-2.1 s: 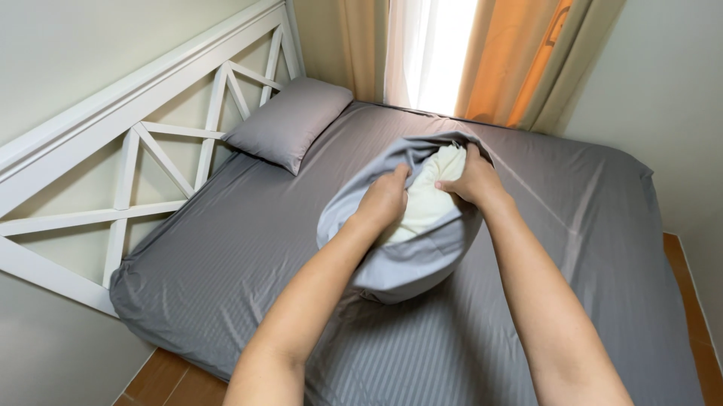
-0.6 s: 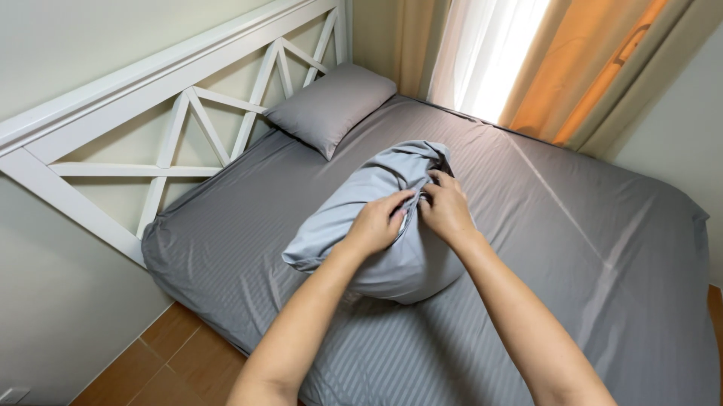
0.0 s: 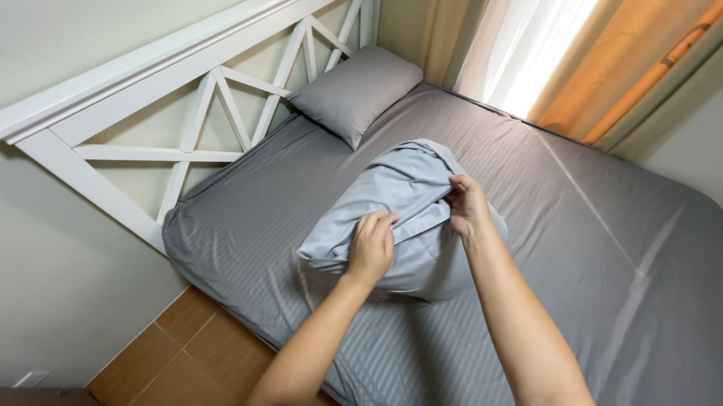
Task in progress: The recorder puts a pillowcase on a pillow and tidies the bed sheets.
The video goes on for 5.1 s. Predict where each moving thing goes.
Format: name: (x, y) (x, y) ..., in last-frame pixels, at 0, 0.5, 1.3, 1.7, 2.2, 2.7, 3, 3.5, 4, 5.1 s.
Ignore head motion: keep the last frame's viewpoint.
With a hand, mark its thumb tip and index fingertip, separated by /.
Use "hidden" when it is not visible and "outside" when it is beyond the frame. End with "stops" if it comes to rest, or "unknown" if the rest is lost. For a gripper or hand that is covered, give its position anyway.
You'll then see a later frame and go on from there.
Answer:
pillow in light grey pillowcase: (401, 223) (397, 211) (379, 207) (367, 204) (377, 204) (392, 208) (406, 231) (405, 221) (404, 223) (380, 213)
left hand: (391, 233)/(403, 220) (367, 218)/(366, 212) (308, 228)/(290, 210) (302, 236)/(296, 217) (308, 236)/(318, 229) (341, 208)/(339, 207) (350, 234)/(353, 233) (363, 222)/(361, 216) (348, 225)/(350, 220) (329, 199)/(329, 200)
right hand: (450, 177)/(441, 179) (427, 177)/(434, 181) (375, 179)/(386, 179) (346, 206)/(358, 195) (344, 184)/(340, 184) (346, 201)/(350, 202) (363, 226)/(366, 221) (374, 228)/(369, 221) (357, 221)/(363, 218) (330, 217)/(338, 216)

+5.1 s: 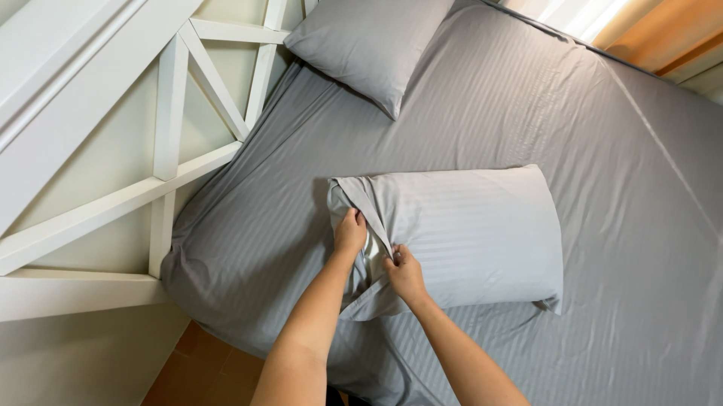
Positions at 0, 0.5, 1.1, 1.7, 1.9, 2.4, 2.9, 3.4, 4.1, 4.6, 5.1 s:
pillow in light grey pillowcase: (450, 239) (445, 236) (469, 239) (508, 260) (507, 262) (513, 266) (468, 248) (479, 225) (485, 204) (589, 206) (477, 200)
left hand: (361, 214)/(359, 212) (354, 213)/(355, 210) (378, 232)/(385, 215) (422, 259)/(428, 252) (411, 253)/(421, 257) (379, 210)/(381, 210) (334, 215)/(333, 217) (407, 287)/(423, 268) (396, 260)/(397, 248) (432, 235)/(429, 221) (360, 209)/(360, 195)
right hand: (386, 259)/(395, 254) (392, 240)/(394, 249) (414, 250)/(407, 253) (439, 287)/(436, 275) (429, 294)/(428, 280) (391, 337)/(393, 324) (398, 327)/(394, 332) (422, 296)/(413, 301) (459, 249)/(437, 259) (511, 185)/(504, 207) (445, 201)/(440, 197)

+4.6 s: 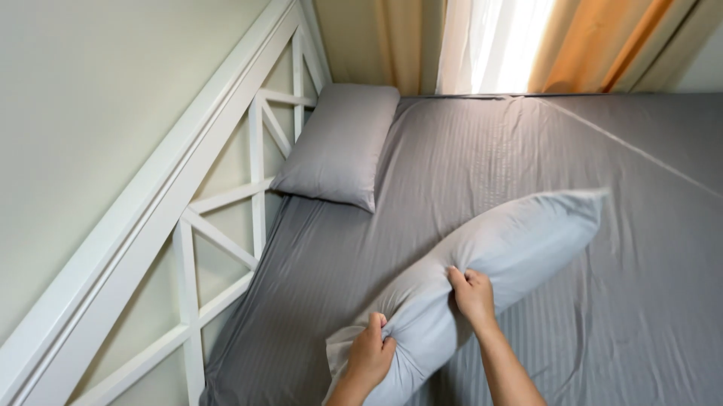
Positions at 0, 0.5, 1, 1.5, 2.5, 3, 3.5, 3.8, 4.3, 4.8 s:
pillow in light grey pillowcase: (458, 288) (411, 299) (398, 295) (393, 288) (309, 307) (285, 299) (262, 303) (260, 322) stops
left hand: (389, 337)/(384, 323) (342, 324)/(342, 310) (392, 350)/(368, 331) (368, 285)/(338, 277) (289, 302)/(297, 306) (290, 327)/(288, 315) (291, 367)/(302, 336) outside outside outside
right hand: (454, 266)/(458, 287) (416, 294)/(413, 290) (451, 311)/(463, 316) (429, 328)/(427, 338) (385, 338)/(383, 343) (341, 364)/(355, 351) (317, 397)/(330, 385) outside outside outside

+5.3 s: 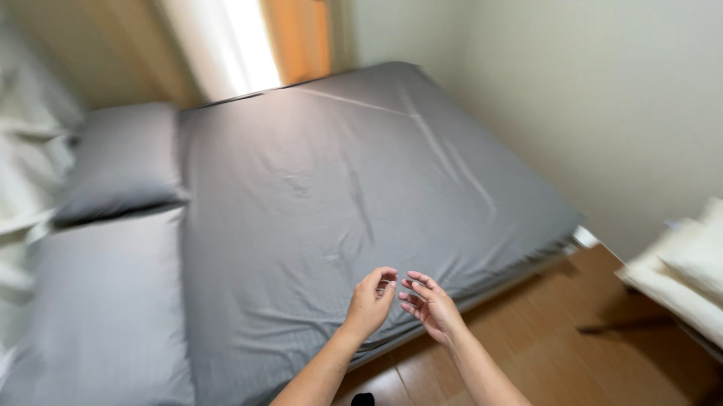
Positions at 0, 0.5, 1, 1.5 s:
left hand: (391, 282)/(393, 272) (291, 390)/(281, 381) outside outside
right hand: (416, 283)/(409, 274) (318, 339)/(304, 336) outside outside

